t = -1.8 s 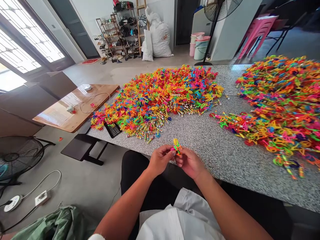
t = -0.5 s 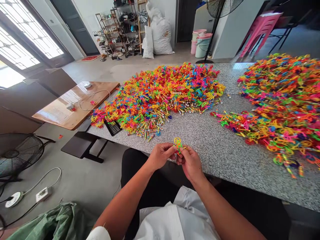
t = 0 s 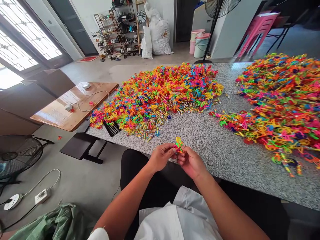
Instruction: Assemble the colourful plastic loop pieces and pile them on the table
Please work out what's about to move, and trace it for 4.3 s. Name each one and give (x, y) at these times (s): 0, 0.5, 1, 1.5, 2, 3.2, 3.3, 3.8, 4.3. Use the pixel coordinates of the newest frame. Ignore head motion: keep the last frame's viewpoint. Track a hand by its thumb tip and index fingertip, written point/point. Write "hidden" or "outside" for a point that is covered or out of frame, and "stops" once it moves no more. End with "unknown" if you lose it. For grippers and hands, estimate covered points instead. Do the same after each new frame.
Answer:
green and yellow plastic loop piece: (179, 145) (177, 148) (176, 148) (176, 147) (175, 153) (172, 145) (172, 145) (162, 141) (170, 140)
pink plastic loop piece: (175, 148) (173, 146) (173, 147) (173, 144) (174, 147) (170, 130) stops
small patterned tube: hidden hidden hidden hidden hidden (184, 135) (186, 133) (189, 139) (193, 148)
left hand: (179, 150)/(180, 149) (171, 147)/(174, 146) (173, 150)/(176, 151) (174, 145)/(175, 146) (175, 148)/(175, 149) (168, 139)/(163, 131) (170, 143)/(166, 133) (163, 144)/(159, 135) (173, 142)/(170, 138)
right hand: (181, 147)/(184, 151) (181, 150)/(182, 147) (177, 151)/(174, 151) (176, 149)/(175, 142) (178, 152)/(173, 147) (180, 136)/(181, 135) (182, 134)/(180, 134) (182, 149)/(176, 147) (191, 147)/(193, 147)

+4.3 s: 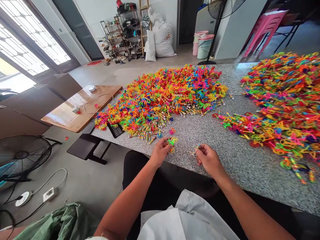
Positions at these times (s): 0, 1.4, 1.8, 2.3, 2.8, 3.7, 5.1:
green and yellow plastic loop piece: (172, 143) (184, 149) (186, 150) hidden hidden hidden hidden
small patterned tube: hidden hidden hidden hidden hidden (197, 142) (215, 147)
left hand: (174, 145)/(172, 140) (186, 150)/(183, 152) (186, 151)/(185, 156) (162, 126)/(162, 123) (162, 132)/(164, 132) (180, 109)/(175, 99) (196, 136)/(198, 137)
right hand: (193, 149)/(196, 150) (192, 150)/(191, 151) (191, 153)/(190, 154) (241, 130)/(238, 129) (168, 121)/(168, 121) (193, 143)/(195, 144) (212, 149)/(210, 147)

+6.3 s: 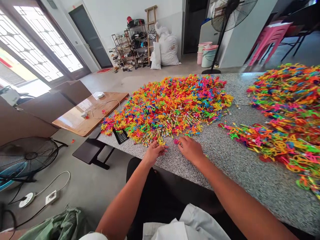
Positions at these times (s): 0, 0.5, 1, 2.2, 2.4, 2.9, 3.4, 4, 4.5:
pink plastic loop piece: (177, 141) (181, 148) (183, 154) (177, 156) (177, 156) (180, 161) (182, 163) stops
yellow plastic loop piece: (161, 142) (164, 150) (172, 155) (177, 157) stops
left hand: (166, 146)/(163, 144) (170, 152)/(169, 147) (173, 157)/(173, 148) (179, 157)/(178, 157) (181, 158)/(178, 157) (183, 160)/(180, 160) (180, 159)/(179, 159) (181, 164)/(186, 161) (183, 165)/(188, 162)
right hand: (180, 145)/(180, 141) (179, 148)/(177, 146) (181, 156)/(179, 152) (182, 158)/(182, 154) (183, 158)/(182, 157) (183, 162)/(181, 158) (185, 168)/(182, 163) (187, 168)/(187, 171) (187, 168)/(187, 171)

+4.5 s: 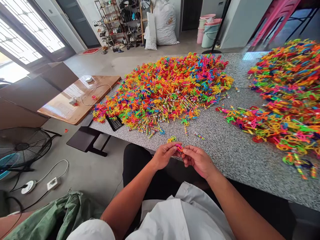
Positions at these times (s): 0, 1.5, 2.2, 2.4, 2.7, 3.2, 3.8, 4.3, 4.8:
pink plastic loop piece: (179, 147) (180, 151) (183, 152) (184, 151) (181, 148) (181, 156) (183, 155) (181, 153) (179, 154)
left hand: (178, 148)/(183, 145) (179, 151)/(184, 148) (180, 150)/(184, 150) (181, 149)/(183, 150) (180, 148)/(178, 142) (175, 158)/(176, 154) (177, 158)/(179, 154) (178, 153)/(180, 155) (177, 154)/(179, 155)
right hand: (183, 150)/(183, 154) (183, 152)/(185, 155) (184, 153)/(186, 154) (183, 151)/(185, 150) (183, 150)/(180, 146) (185, 163)/(181, 154) (186, 161)/(180, 154) (181, 154)/(177, 155) (180, 156)/(177, 156)

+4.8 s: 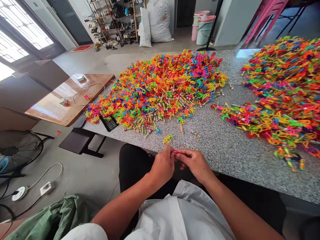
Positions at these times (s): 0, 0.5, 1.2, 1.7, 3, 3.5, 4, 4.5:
pink plastic loop piece: (176, 153) (176, 147) (175, 148) (180, 148) (180, 145) stops
yellow plastic loop piece: (167, 139) (167, 139) (167, 139) (172, 137) (174, 140) (175, 143) stops
left hand: (174, 153)/(176, 154) (173, 145)/(172, 145) (163, 141)/(164, 137) (172, 142)/(170, 142) (180, 142)/(179, 142) (182, 143)/(182, 143) stops
right hand: (177, 155)/(174, 154) (181, 148)/(178, 138) (175, 147)/(175, 147) (179, 144)/(179, 144) (182, 143)/(181, 143) stops

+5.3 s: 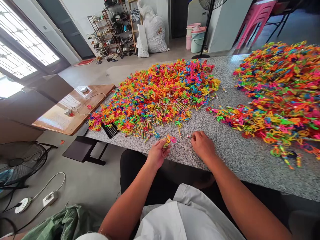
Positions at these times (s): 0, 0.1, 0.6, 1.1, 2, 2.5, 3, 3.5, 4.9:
pink plastic loop piece: (173, 139) (174, 139) (179, 139) (178, 141) (179, 145) (179, 143) (185, 141) hidden hidden
yellow plastic loop piece: (167, 142) (168, 141) (174, 144) (174, 150) (174, 150) (175, 149) (180, 146) hidden hidden
small patterned tube: (190, 137) (188, 139) (181, 147) (183, 148) (183, 150) (184, 148) (187, 148) hidden hidden
left hand: (167, 140)/(165, 141) (167, 139)/(166, 140) (174, 142)/(172, 143) (175, 146)/(174, 147) (178, 147)/(175, 149) (176, 144)/(176, 146) (184, 144)/(183, 148) (155, 137)/(153, 131) (176, 131)/(175, 130)
right hand: (193, 138)/(191, 137) (191, 141)/(189, 141) (180, 148)/(180, 147) (184, 149)/(183, 147) (182, 153)/(180, 150) (183, 150)/(179, 146) (187, 150)/(181, 145) (214, 124)/(211, 123) (182, 134)/(185, 135)

